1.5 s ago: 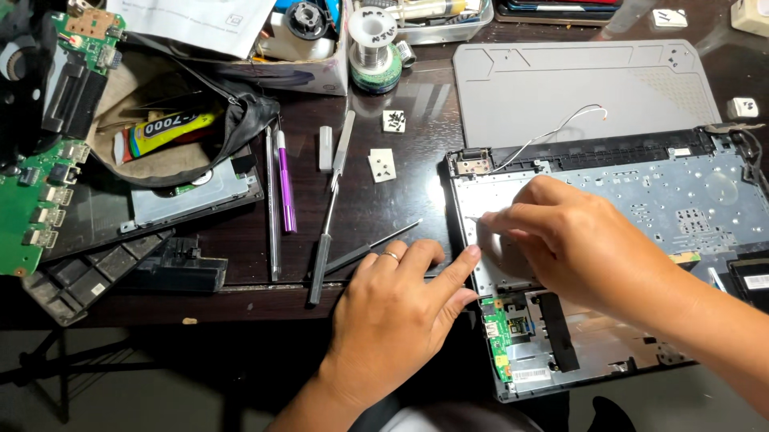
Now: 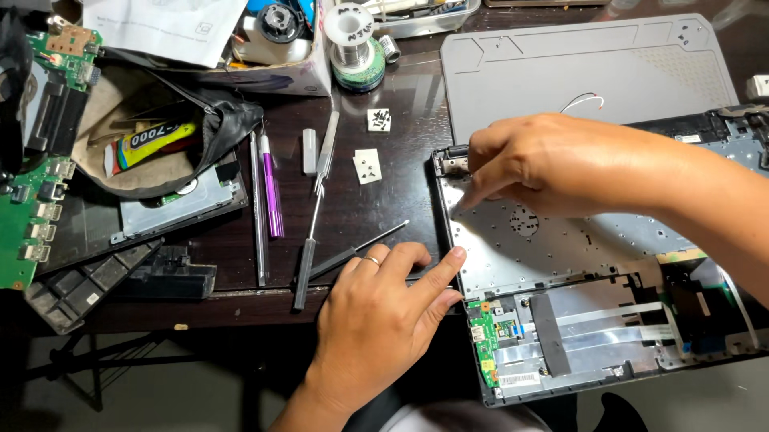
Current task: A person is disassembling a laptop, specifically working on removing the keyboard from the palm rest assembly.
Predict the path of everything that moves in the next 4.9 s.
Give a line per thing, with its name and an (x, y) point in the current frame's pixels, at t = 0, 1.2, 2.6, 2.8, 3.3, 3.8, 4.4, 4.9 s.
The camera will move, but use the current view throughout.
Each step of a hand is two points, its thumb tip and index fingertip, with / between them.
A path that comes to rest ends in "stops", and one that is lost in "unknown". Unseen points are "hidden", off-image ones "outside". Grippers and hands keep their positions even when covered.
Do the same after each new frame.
right hand: (491, 192)/(460, 203) (512, 214)/(477, 207) (495, 233)/(472, 218) (506, 233)/(471, 225) (483, 245)/(478, 230) (487, 246)/(483, 230) (490, 235)/(471, 220) (496, 232)/(469, 225)

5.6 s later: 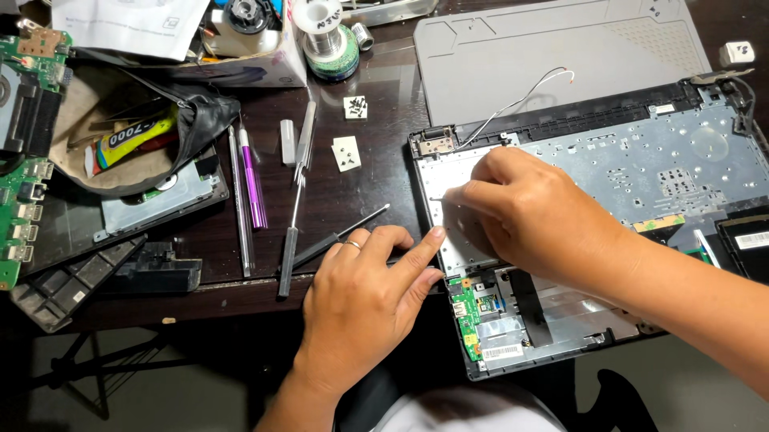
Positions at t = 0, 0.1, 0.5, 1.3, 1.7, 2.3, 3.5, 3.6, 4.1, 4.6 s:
small thin metal blade tool: (440, 199) (442, 194) (475, 175) (441, 189) (440, 192) (435, 184) (451, 216) (447, 211) (441, 208) (438, 207)
left hand: (439, 272)/(439, 233) (439, 272)/(439, 233) (439, 272)/(440, 231) (449, 261)/(426, 270) (449, 259)/(427, 268) (450, 260)/(429, 268) (445, 278)/(452, 242) (441, 283)/(451, 244) (436, 289)/(451, 240) (435, 296)/(448, 244)
right hand: (488, 205)/(449, 204) (482, 204)/(453, 198) (505, 186)/(477, 170) (464, 184)/(450, 183) (467, 182)/(444, 186) (432, 164)/(446, 185) (508, 247)/(463, 213) (502, 260)/(456, 216) (493, 279)/(457, 227) (476, 255)/(463, 246)

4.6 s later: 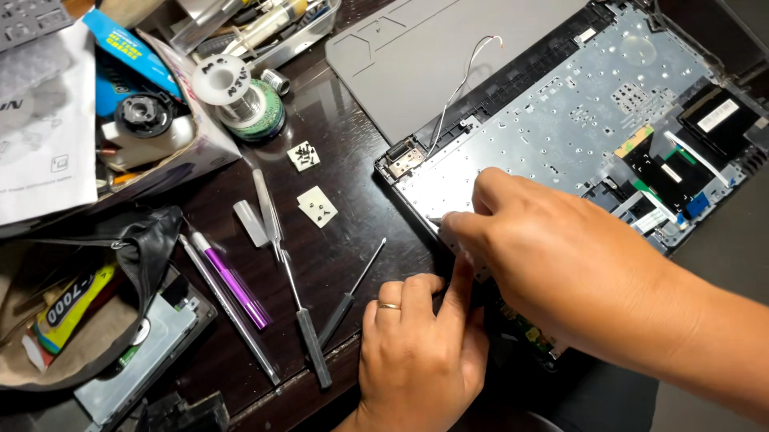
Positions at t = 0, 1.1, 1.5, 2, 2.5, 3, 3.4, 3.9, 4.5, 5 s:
small thin metal blade tool: (436, 221) (440, 224) (440, 225) (455, 216) (451, 231) (450, 231) (449, 231) stops
right hand: (496, 251)/(479, 248) (483, 278)/(455, 229) (481, 260)/(451, 231) (504, 243)/(474, 214) (508, 243)/(469, 234) (513, 248)/(474, 239) (503, 234)/(466, 241) (518, 245)/(473, 231) (527, 226)/(486, 235) (518, 225)/(465, 225)

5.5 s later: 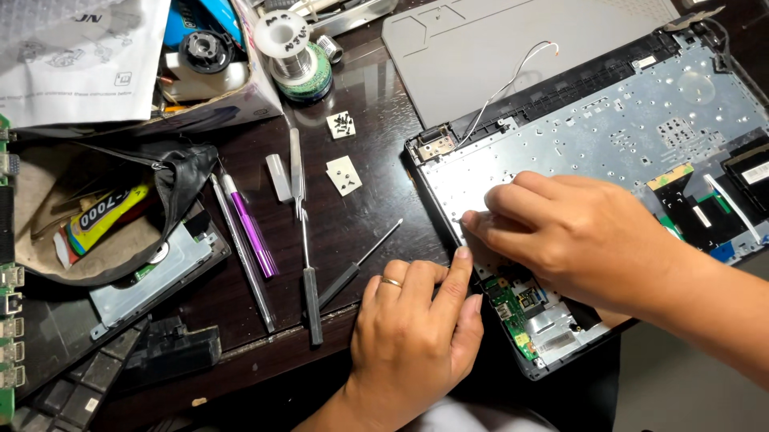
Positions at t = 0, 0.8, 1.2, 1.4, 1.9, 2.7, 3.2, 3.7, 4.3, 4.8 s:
right hand: (487, 220)/(496, 228) (519, 231)/(469, 224) (489, 234)/(472, 218) (516, 248)/(469, 232) (526, 242)/(479, 223) (511, 213)/(472, 214) (505, 186)/(470, 209) (504, 228)/(471, 231) (501, 260)/(473, 226) (481, 250)/(483, 258)

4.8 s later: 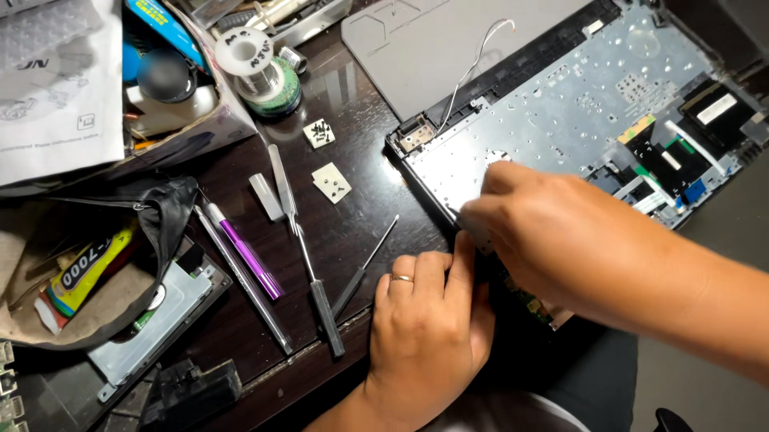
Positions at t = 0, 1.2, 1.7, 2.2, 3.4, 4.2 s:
small thin metal blade tool: (454, 212) hidden hidden hidden hidden (469, 192)
left hand: (484, 284)/(464, 233) (481, 286)/(462, 274) (487, 289)/(463, 264) (490, 282)/(467, 237) (458, 247)/(429, 189) (474, 248)/(470, 249)
right hand: (484, 232)/(487, 240) (483, 233)/(478, 222) (487, 240)/(483, 229) (503, 243)/(496, 246) (491, 227)/(491, 231) (498, 177)/(492, 179)

